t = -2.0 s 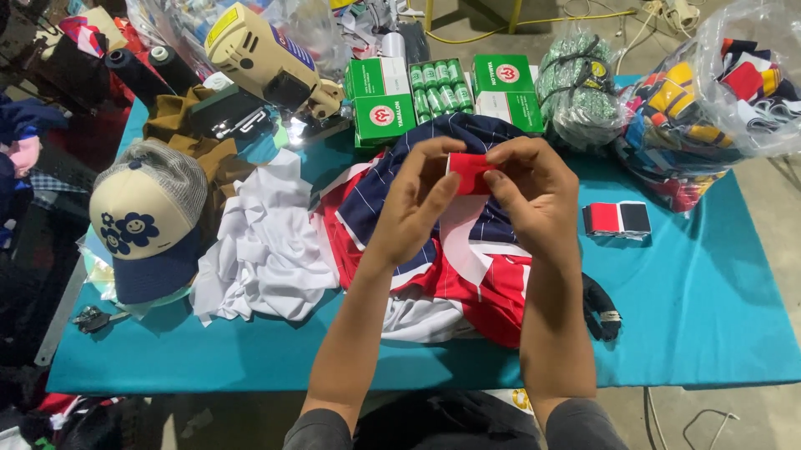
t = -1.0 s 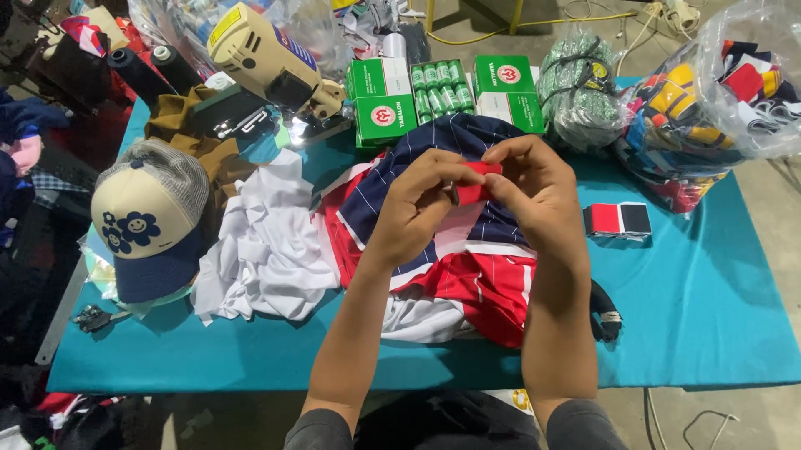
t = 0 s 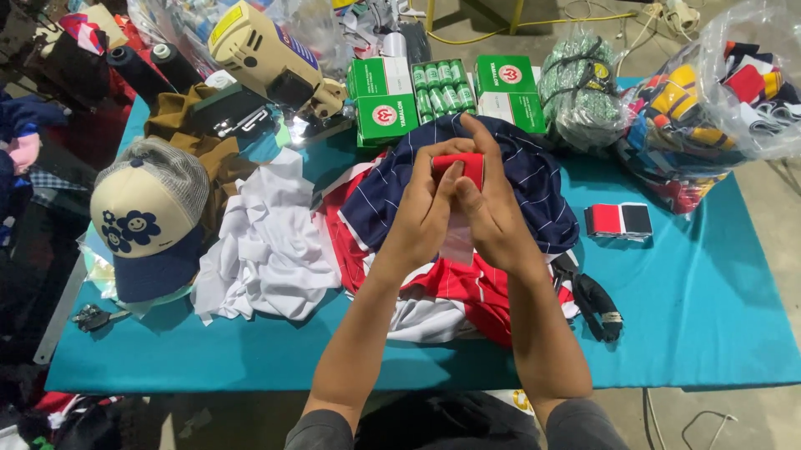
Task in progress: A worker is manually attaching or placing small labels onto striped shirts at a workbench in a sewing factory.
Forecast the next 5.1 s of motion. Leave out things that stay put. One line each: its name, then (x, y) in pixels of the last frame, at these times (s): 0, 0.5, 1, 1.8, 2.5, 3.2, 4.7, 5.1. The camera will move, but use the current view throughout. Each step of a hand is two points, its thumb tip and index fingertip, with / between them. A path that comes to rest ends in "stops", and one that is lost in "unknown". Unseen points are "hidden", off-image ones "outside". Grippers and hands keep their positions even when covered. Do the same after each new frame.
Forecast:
red and white folded fabric strip: (458, 171) (464, 163) (466, 161) (480, 172) (468, 181) (476, 182) (454, 162) (470, 154)
left hand: (455, 170)/(465, 160) (458, 174)/(460, 156) (457, 171)/(460, 146) (469, 183)/(476, 155) (444, 164)/(457, 144) (472, 189)/(479, 139) (448, 169)/(456, 134) (461, 174)/(456, 138)
right hand: (460, 180)/(465, 118) (470, 176)/(464, 160) (472, 180)/(467, 159) (483, 174)/(493, 149) (483, 179)/(477, 161) (501, 184)/(506, 99) (467, 175)/(460, 140) (480, 170)/(479, 143)

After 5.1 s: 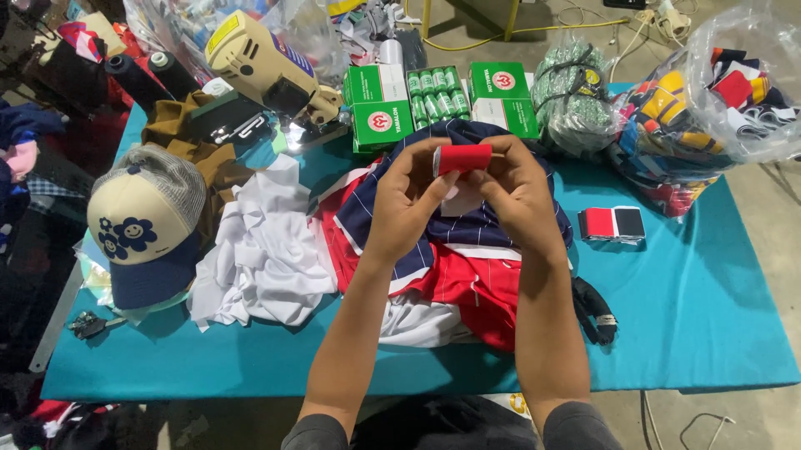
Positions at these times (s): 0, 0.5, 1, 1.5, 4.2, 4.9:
red and white folded fabric strip: (463, 159) (465, 182) (458, 180) (465, 170) hidden hidden
left hand: (454, 179)/(449, 143) (445, 174)/(456, 163) (461, 182)/(450, 152) (454, 185)/(457, 161) (453, 193)/(452, 197) (455, 199)/(453, 205)
right hand: (473, 174)/(471, 148) (467, 187)/(467, 165) (467, 192)/(460, 168) (474, 188)/(470, 163) unknown

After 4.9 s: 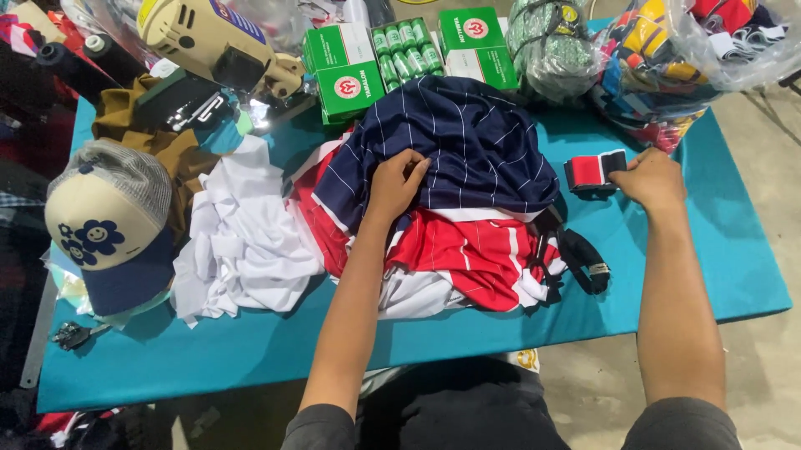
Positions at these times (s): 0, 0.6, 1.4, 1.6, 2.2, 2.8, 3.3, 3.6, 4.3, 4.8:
black and white folded fabric strip: (613, 165) (479, 130) (417, 137) (423, 139) (408, 132) (413, 134) (413, 132) (561, 69) (710, 9) (705, 12)
left hand: (427, 160)/(426, 168) (453, 144)/(458, 127) (428, 145)/(412, 133) (435, 154)/(419, 145) (421, 145)/(415, 127) (431, 149)/(418, 114) (430, 148)/(419, 114) (441, 148)/(436, 133) (437, 156)/(438, 147) (438, 156)/(438, 148)
right hand: (614, 174)/(630, 171) (493, 149)/(502, 125) (439, 163)/(448, 156) (447, 161)/(453, 155) (445, 134)/(446, 123) (434, 157)/(431, 124) (434, 157)/(426, 135) (584, 88)/(584, 60) (707, 26)/(731, 1) (692, 52)/(698, 32)

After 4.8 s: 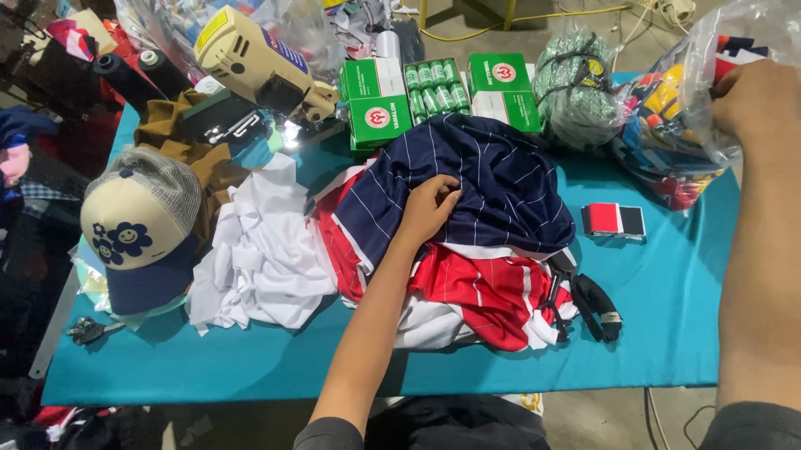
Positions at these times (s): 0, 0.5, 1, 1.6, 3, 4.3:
black and white folded fabric strip: (730, 84) (724, 91) (716, 101) stops
red and white folded fabric strip: (603, 219) (603, 219) (603, 219) (558, 171) (459, 189) (437, 171)
left hand: (459, 192)/(459, 184) (460, 191)/(461, 185) (460, 190)/(460, 183) (478, 186)/(478, 157) (452, 191)/(437, 145) (430, 164)/(440, 169)
right hand: (714, 115)/(721, 97) (718, 92)/(719, 90) (621, 199)/(634, 202) (551, 184)/(571, 171) (465, 195)/(457, 184) (447, 179)/(440, 135)

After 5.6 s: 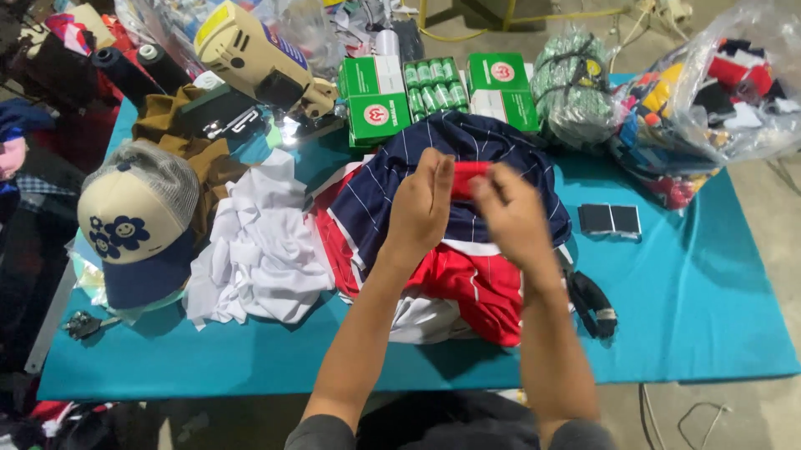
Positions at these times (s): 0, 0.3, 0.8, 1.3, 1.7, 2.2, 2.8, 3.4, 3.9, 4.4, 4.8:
red and white folded fabric strip: (469, 179) (696, 86) (723, 76) hidden hidden hidden hidden hidden hidden hidden hidden
black and white folded fabric strip: (596, 219) (596, 219) (596, 219) (596, 219) (596, 219) (592, 218) (602, 224) (460, 179) (453, 174) (447, 176) (459, 178)
left hand: (444, 164)/(451, 174) (464, 192)/(448, 201) (465, 191)/(453, 205) (465, 193)/(453, 204) (464, 194)/(452, 204) (464, 195)/(456, 203) (471, 194)/(463, 200) (453, 186)/(453, 172) (446, 180)/(444, 166) (454, 193)/(452, 177) (453, 188)/(451, 171)
right hand: (479, 183)/(471, 183) (702, 85)/(707, 92) (715, 87)/(737, 102) (721, 135)/(728, 115) (708, 129)/(720, 120) (606, 221)/(596, 198) (595, 236)/(605, 222) (465, 207)/(479, 161) (476, 183)/(475, 172) (474, 173)/(485, 164) (468, 193)/(487, 165)

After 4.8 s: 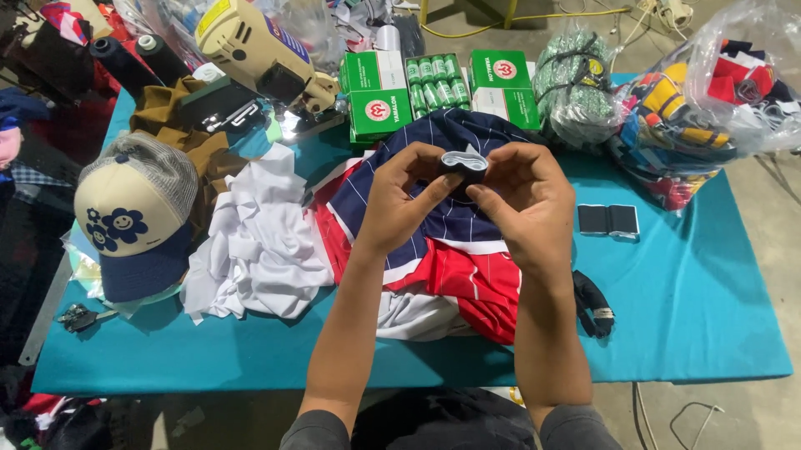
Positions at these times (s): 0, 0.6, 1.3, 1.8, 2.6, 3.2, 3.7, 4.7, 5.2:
black and white folded fabric strip: (464, 169) (475, 178) (479, 197) (478, 189) (468, 182) (470, 191) (475, 188) (471, 179) (470, 171)
left hand: (458, 180)/(456, 162) (470, 193)/(470, 166) (473, 208)/(457, 190) (470, 207)/(461, 188) (467, 198)/(458, 168) (476, 222)/(474, 157) (486, 230)/(483, 152) (470, 188)/(466, 168) (468, 184)/(464, 167)
right hand: (472, 186)/(493, 157) (484, 193)/(497, 153) (482, 214)/(487, 175) (484, 198)/(488, 164) (481, 195)/(487, 157) (482, 198)/(487, 145) (484, 200)/(489, 146) (476, 203)/(482, 156) (475, 181)/(472, 176)

